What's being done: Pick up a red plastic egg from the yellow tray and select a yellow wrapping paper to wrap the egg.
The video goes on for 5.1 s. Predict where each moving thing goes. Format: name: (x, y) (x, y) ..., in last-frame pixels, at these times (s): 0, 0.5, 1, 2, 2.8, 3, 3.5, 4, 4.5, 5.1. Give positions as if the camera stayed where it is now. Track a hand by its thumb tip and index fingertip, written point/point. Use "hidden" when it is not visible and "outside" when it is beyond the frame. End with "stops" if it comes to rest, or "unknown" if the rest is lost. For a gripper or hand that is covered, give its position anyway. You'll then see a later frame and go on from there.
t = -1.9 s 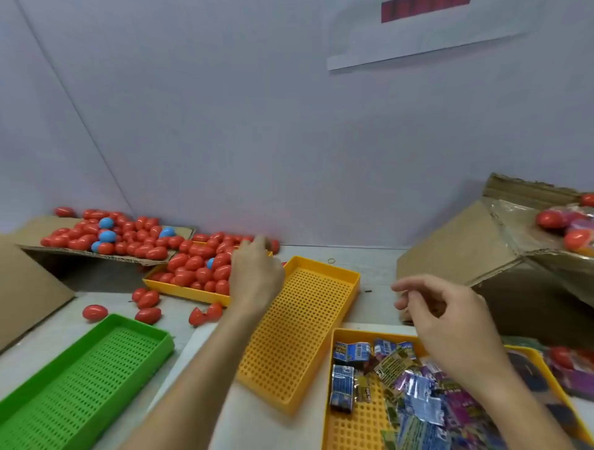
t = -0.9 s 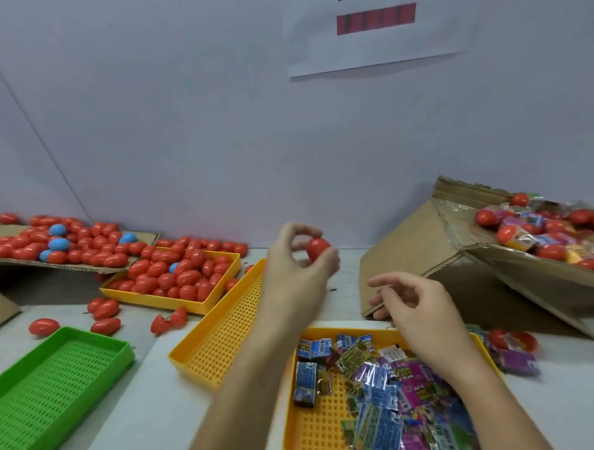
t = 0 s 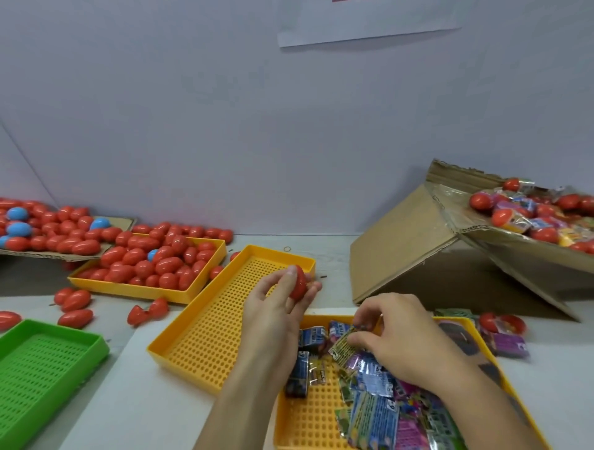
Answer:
red plastic egg: (297, 283) (322, 312) (320, 312) (317, 312) (327, 320) (327, 319) (327, 318) (326, 308) stops
yellow wrapping sleeve: (344, 348) (355, 328) (360, 314) (351, 295) (350, 287) (350, 284) (349, 281) (358, 288) (359, 292) (357, 285)
left hand: (293, 267)/(298, 267) (359, 299)/(363, 310) (357, 300)/(357, 313) (351, 293)/(350, 304) (350, 291)/(355, 299) (354, 292)/(354, 297) (353, 288)/(354, 295) (358, 291)/(365, 297) (356, 290)/(369, 287) (353, 291)/(371, 285)
right hand: (341, 331)/(350, 327) (359, 310)/(356, 317) (371, 290)/(366, 293) (365, 302)/(358, 295) (351, 291)/(350, 277) (353, 289)/(361, 273) (352, 288)/(356, 286) (363, 272)/(347, 292) (369, 272)/(349, 293) (360, 293)/(352, 288)

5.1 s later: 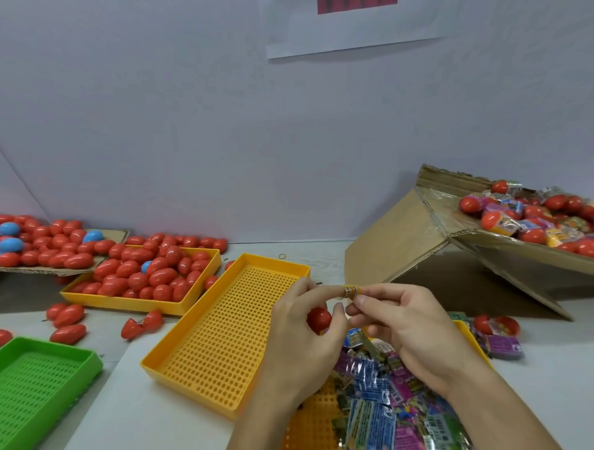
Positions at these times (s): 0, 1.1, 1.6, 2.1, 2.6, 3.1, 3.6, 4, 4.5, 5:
red plastic egg: (319, 319) (318, 318) (311, 314) (302, 312) (307, 311) (328, 292) (323, 297) (337, 300) (331, 293) (337, 295)
yellow wrapping sleeve: (350, 292) (352, 292) (352, 298) (347, 289) (352, 287) (361, 284) (358, 282) (354, 287) (351, 285) (357, 294)
left hand: (346, 298)/(363, 292) (367, 303)/(358, 296) (351, 282)/(357, 302) (338, 286)/(348, 287) (339, 289)/(351, 284) (328, 285)/(335, 284) (334, 290)/(339, 286) (336, 286)/(343, 296) (349, 294)/(345, 288) (362, 300)/(350, 289)
right hand: (353, 300)/(346, 295) (357, 285)/(343, 294) (356, 279)/(341, 292) (364, 280)/(344, 284) (360, 280)/(350, 279) (368, 278)/(364, 275) (368, 281)/(361, 276) (361, 284)/(355, 278) (355, 290)/(349, 280) (364, 282)/(352, 280)

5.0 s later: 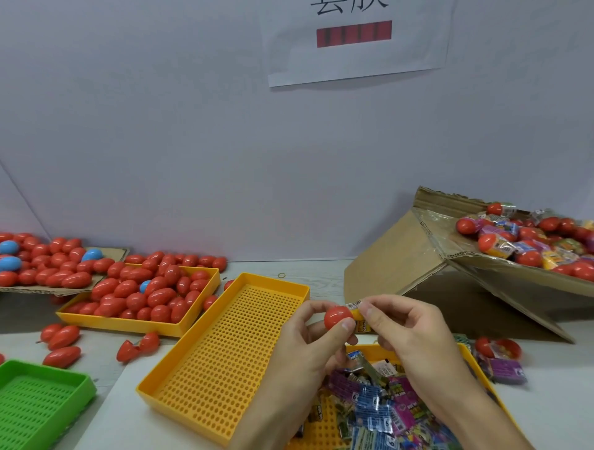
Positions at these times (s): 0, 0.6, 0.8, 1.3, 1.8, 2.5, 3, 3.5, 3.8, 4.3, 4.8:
red plastic egg: (338, 318) (341, 325) (340, 325) (340, 327) (333, 320) (333, 314) (327, 317) (324, 316) (336, 317) stops
yellow wrapping sleeve: (357, 317) (356, 315) (355, 316) (354, 318) (347, 310) (341, 302) (333, 305) (333, 307) (337, 309) stops
left hand: (363, 323)/(350, 311) (365, 334)/(349, 317) (363, 335)/(349, 317) (363, 336)/(347, 318) (352, 317)/(352, 310) (340, 307)/(341, 301) (347, 304)/(353, 307) (341, 301)/(359, 308) (327, 297)/(354, 318) (334, 298)/(355, 323) (337, 301)/(355, 327)
right hand: (365, 305)/(353, 303) (363, 313)/(357, 306) (360, 314)/(356, 308) (360, 315)/(354, 308) (355, 317)/(351, 305) (330, 331)/(340, 278) (323, 337)/(336, 282) (326, 337)/(336, 278) (327, 337)/(333, 285) (328, 332)/(339, 282) (327, 337)/(337, 282)

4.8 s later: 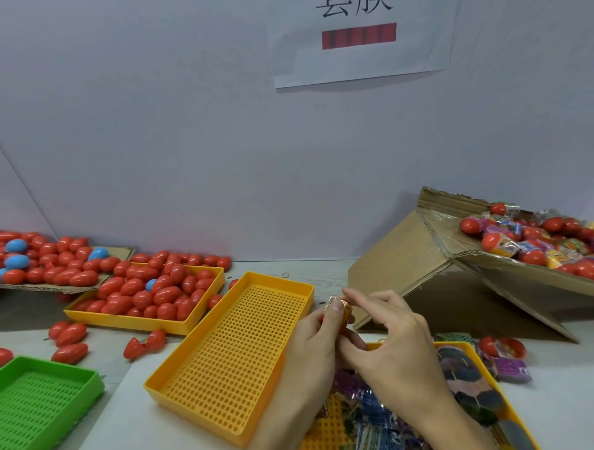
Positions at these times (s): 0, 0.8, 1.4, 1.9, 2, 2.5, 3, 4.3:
red plastic egg: (341, 315) (330, 316) (338, 313) (335, 316) (335, 316) (343, 313) (344, 311) (394, 238)
left hand: (343, 298)/(360, 324) (348, 299)/(373, 322) (324, 296)/(371, 329) (314, 298)/(357, 327) (311, 300)/(355, 328) (326, 298)/(356, 323) (331, 297)/(358, 307) (413, 210)/(395, 233)
right hand: (333, 334)/(342, 280) (331, 335)/(341, 285) (329, 336)/(339, 289) (328, 334)/(337, 282) (327, 334)/(336, 283) (333, 327)/(345, 276) (334, 328)/(345, 276) (360, 312)/(350, 296)

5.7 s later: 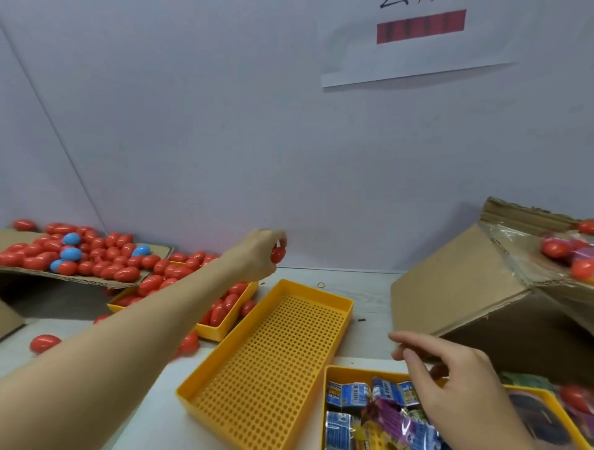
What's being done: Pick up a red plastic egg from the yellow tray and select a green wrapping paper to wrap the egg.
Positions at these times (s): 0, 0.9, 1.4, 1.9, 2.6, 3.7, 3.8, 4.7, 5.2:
red plastic egg: (278, 253) (368, 328) (361, 330) (350, 320) (352, 332) (355, 341) (361, 348) (355, 343) (360, 345)
green wrapping sleeve: hidden hidden hidden hidden hidden (417, 355) (417, 353) (399, 340) (411, 336)
left hand: (274, 261)/(283, 249) (391, 342)/(367, 309) (362, 323)/(368, 318) (363, 326)/(343, 309) (382, 332)/(352, 313) (389, 341)/(382, 355) (406, 351)/(400, 358) (392, 331)/(396, 346) (400, 328)/(403, 346)
right hand: (402, 358)/(384, 339) (386, 344)/(377, 340) (389, 345)/(375, 336) (416, 343)/(398, 345) (419, 388)/(423, 396) (420, 345)/(416, 336) (419, 343)/(418, 327) (406, 339)/(404, 339) (417, 327)/(416, 332)

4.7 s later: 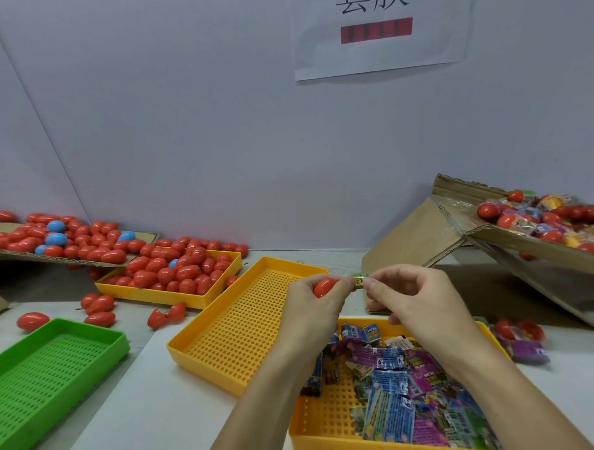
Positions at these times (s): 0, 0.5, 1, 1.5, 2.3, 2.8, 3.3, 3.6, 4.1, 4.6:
red plastic egg: (325, 288) (328, 287) (333, 290) (340, 296) (355, 293) (358, 287) (357, 281) (356, 280) (363, 287) (363, 288)
green wrapping sleeve: (360, 281) (369, 276) (372, 275) (376, 283) (376, 283) (370, 273) (368, 272) (369, 274) (376, 283) (375, 283)
left hand: (355, 275)/(358, 288) (361, 270)/(363, 285) (364, 282)/(370, 284) (370, 290)/(370, 291) (366, 291)/(362, 281) (370, 290)/(363, 280) (367, 282)/(359, 272) (367, 287)/(355, 270) (378, 297)/(364, 275) (379, 297)/(363, 273)
right hand: (365, 278)/(364, 280) (374, 270)/(373, 272) (380, 266)/(370, 271) (378, 276)/(373, 278) (380, 272)/(373, 275) (375, 276)/(373, 265) (372, 277)/(371, 264) (372, 281)/(372, 265) (379, 268)/(374, 271) (380, 270)/(372, 271)

